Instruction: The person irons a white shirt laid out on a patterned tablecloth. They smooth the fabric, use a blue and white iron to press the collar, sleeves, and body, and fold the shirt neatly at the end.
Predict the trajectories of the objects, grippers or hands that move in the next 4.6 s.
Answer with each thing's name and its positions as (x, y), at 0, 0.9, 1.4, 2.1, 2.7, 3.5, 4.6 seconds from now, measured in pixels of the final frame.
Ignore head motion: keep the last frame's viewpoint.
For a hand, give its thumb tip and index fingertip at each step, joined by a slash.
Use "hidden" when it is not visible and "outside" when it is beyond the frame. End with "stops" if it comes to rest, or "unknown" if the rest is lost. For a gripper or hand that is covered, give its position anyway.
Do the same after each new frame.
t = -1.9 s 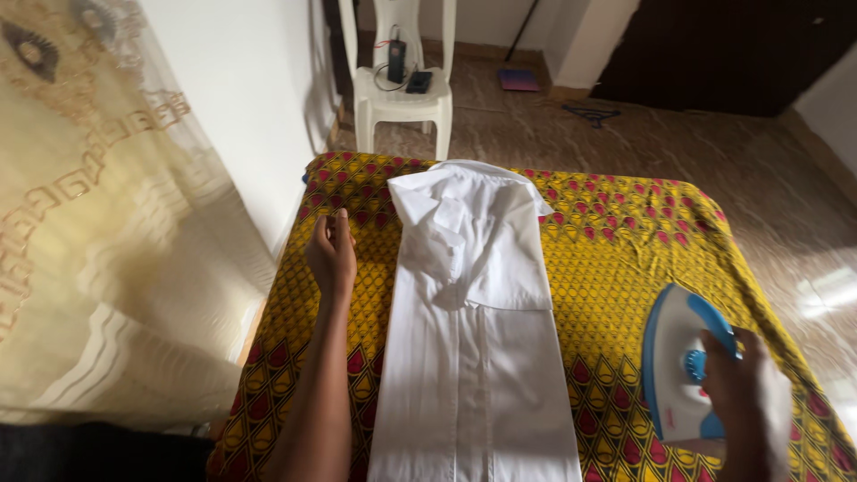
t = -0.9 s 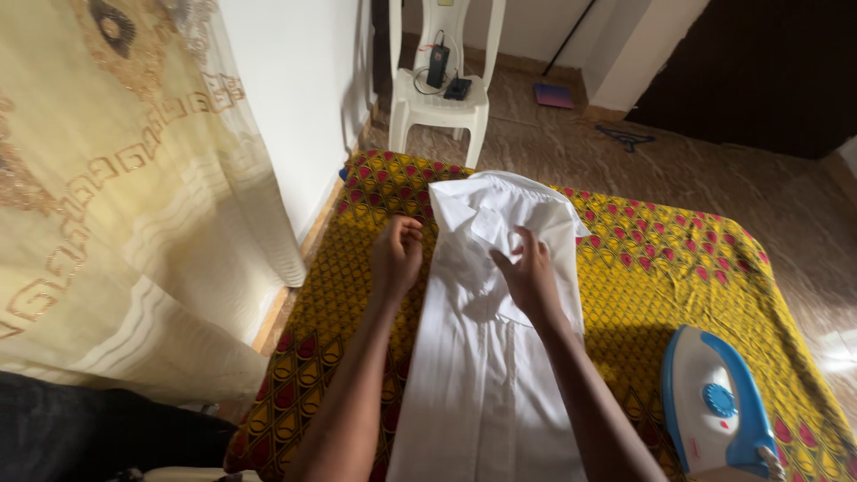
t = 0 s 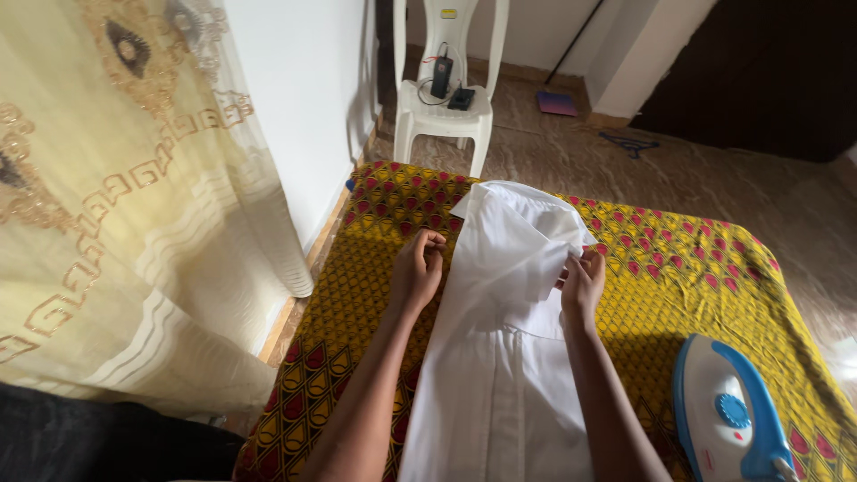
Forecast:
left hand: (437, 250)/(439, 241) (502, 199)/(515, 183) (468, 200)/(466, 181) (453, 200)/(452, 196) (452, 197)/(447, 192) (443, 194)/(441, 192) (446, 193)/(443, 192)
right hand: (571, 254)/(575, 254) (569, 251)/(550, 249) (522, 286)/(565, 240) (535, 279)/(522, 252) (517, 268)/(531, 259) (494, 299)/(484, 284) (490, 272)/(504, 244)

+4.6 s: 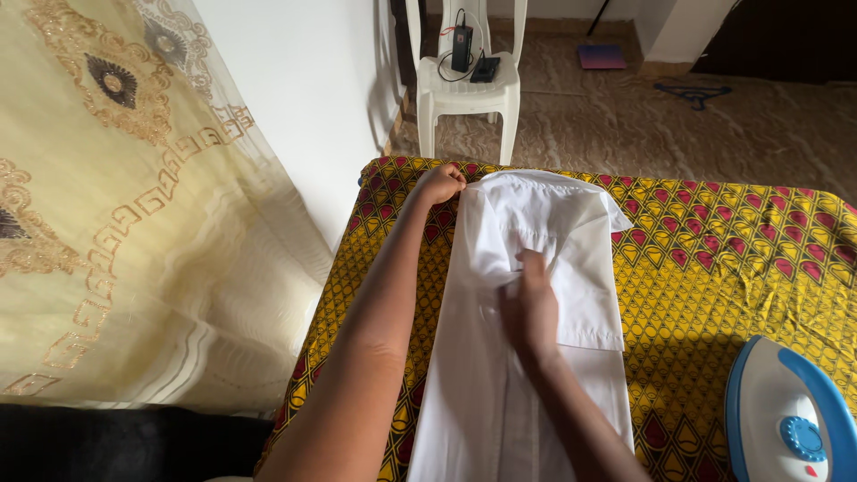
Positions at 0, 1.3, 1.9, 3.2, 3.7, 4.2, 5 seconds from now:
white shirt: (530, 328) (526, 321) (530, 308) (534, 303) (523, 314) (538, 335) (539, 333)
left hand: (465, 186)/(462, 185) (471, 186)/(468, 184) (476, 194)/(472, 192) (473, 193)/(464, 188) (474, 184)/(452, 172) (485, 275)/(491, 245) (491, 277)/(487, 246)
right hand: (508, 280)/(521, 248) (577, 257)/(595, 267) (589, 246)/(596, 251) (459, 316)/(452, 304) (546, 276)/(540, 266) (534, 329)/(533, 302) (512, 354)/(523, 323)

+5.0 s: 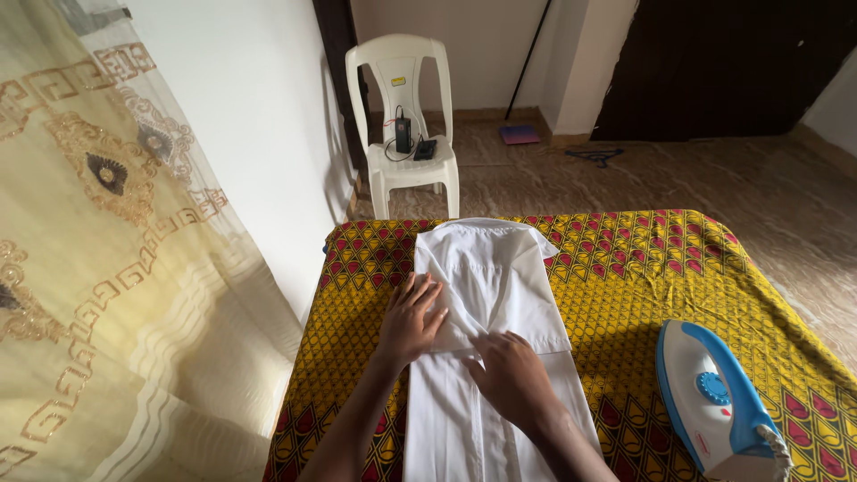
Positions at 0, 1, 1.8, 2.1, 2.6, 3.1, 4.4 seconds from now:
blue and white iron: (712, 395) (712, 403) (446, 324) (460, 316) (454, 288) (458, 304) (431, 291)
left hand: (441, 308)/(435, 282) (436, 298)/(426, 272) (362, 283)/(362, 286) (362, 282)/(361, 287) (423, 329)/(402, 309) (421, 333)/(399, 311) (364, 295)/(368, 291)
right hand: (466, 367)/(473, 341) (701, 371)/(727, 350) (437, 297)/(428, 266) (446, 288)/(438, 259) (439, 265)/(438, 231) (434, 274)/(429, 249) (421, 265)/(413, 237)

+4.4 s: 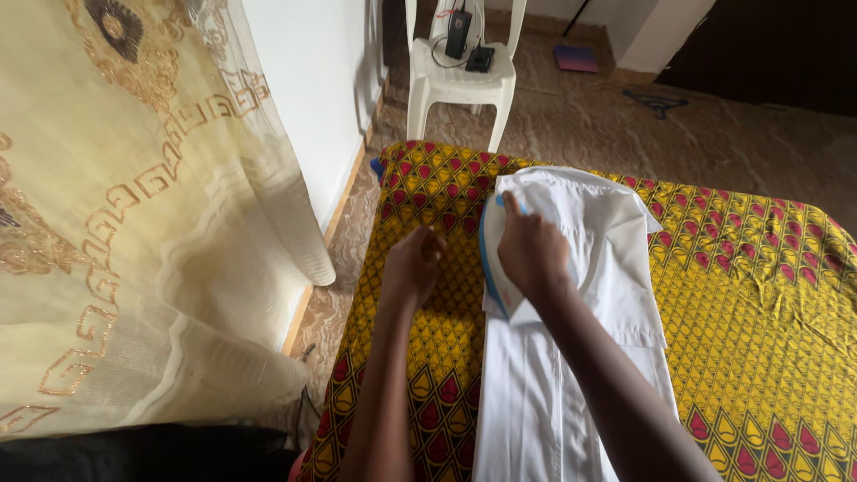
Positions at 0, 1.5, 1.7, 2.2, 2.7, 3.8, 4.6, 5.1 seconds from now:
blue and white iron: (512, 257) (610, 281) (552, 286) (596, 316) (516, 231) (510, 270) (633, 296) (635, 326)
left hand: (436, 249)/(440, 244) (530, 279)/(530, 268) (491, 284)/(492, 263) (489, 284)/(474, 274) (491, 293)/(476, 288) (439, 245)/(418, 255) (561, 325)/(572, 308) (588, 330)/(579, 319)
right hand: (515, 228)/(507, 190) (611, 262)/(608, 211) (552, 254)/(542, 214) (583, 273)/(572, 238) (521, 200)/(514, 163) (508, 238)/(501, 201) (632, 267)/(632, 223) (640, 300)/(635, 256)

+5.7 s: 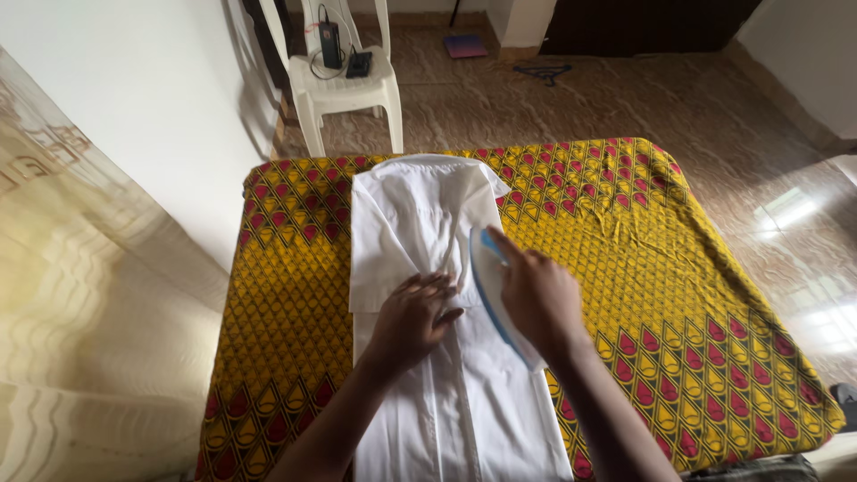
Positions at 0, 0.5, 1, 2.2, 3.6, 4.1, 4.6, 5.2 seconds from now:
blue and white iron: (510, 295) (502, 295) (555, 380) (544, 306) (614, 304) stops
white shirt: (442, 316) (442, 316) (442, 316) (442, 316) (450, 310) (454, 302) (430, 304) (425, 298)
left hand: (460, 312)/(453, 292) (435, 314)/(451, 296) (449, 303)/(435, 264) (445, 288)/(432, 275) (279, 241)/(289, 233) (333, 246)/(334, 235) (362, 205)/(361, 192) (361, 167)/(361, 164)
right hand: (504, 267)/(493, 231) (501, 266)/(492, 228) (530, 338)/(515, 296) (530, 286)/(524, 245) (498, 221)/(500, 219) (520, 215)/(506, 223) (455, 259)/(488, 236) (460, 267)/(482, 226)

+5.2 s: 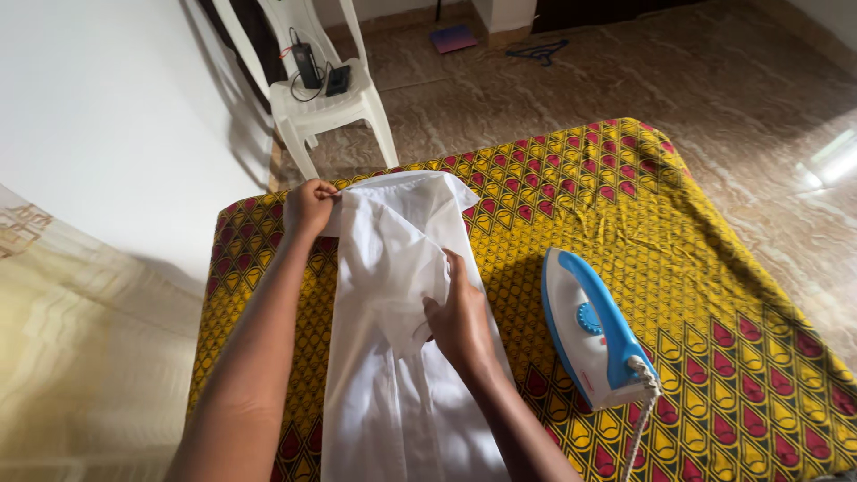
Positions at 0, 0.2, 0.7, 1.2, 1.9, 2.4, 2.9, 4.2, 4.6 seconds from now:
blue and white iron: (593, 327) (593, 327) (593, 327) (593, 327) (593, 327) (593, 327) (593, 327) (337, 291) (343, 332)
white shirt: (406, 328) (400, 325) (411, 329) (416, 330) (423, 339) (422, 335) (433, 335) stops
left hand: (334, 196)/(334, 192) (343, 184)/(343, 180) (349, 202)/(336, 194) (343, 207)/(333, 199) (342, 211)/(335, 202) (363, 239)/(359, 219) (280, 251)/(290, 240) (230, 282)/(230, 271) (229, 279)/(233, 266)
right hand: (425, 300)/(445, 252) (407, 292)/(426, 234) (425, 301)/(443, 247) (419, 296)/(446, 248) (425, 289)/(452, 247) (430, 285)/(455, 238) (596, 270)/(617, 250) (333, 262)/(334, 222) (330, 297)/(329, 258)

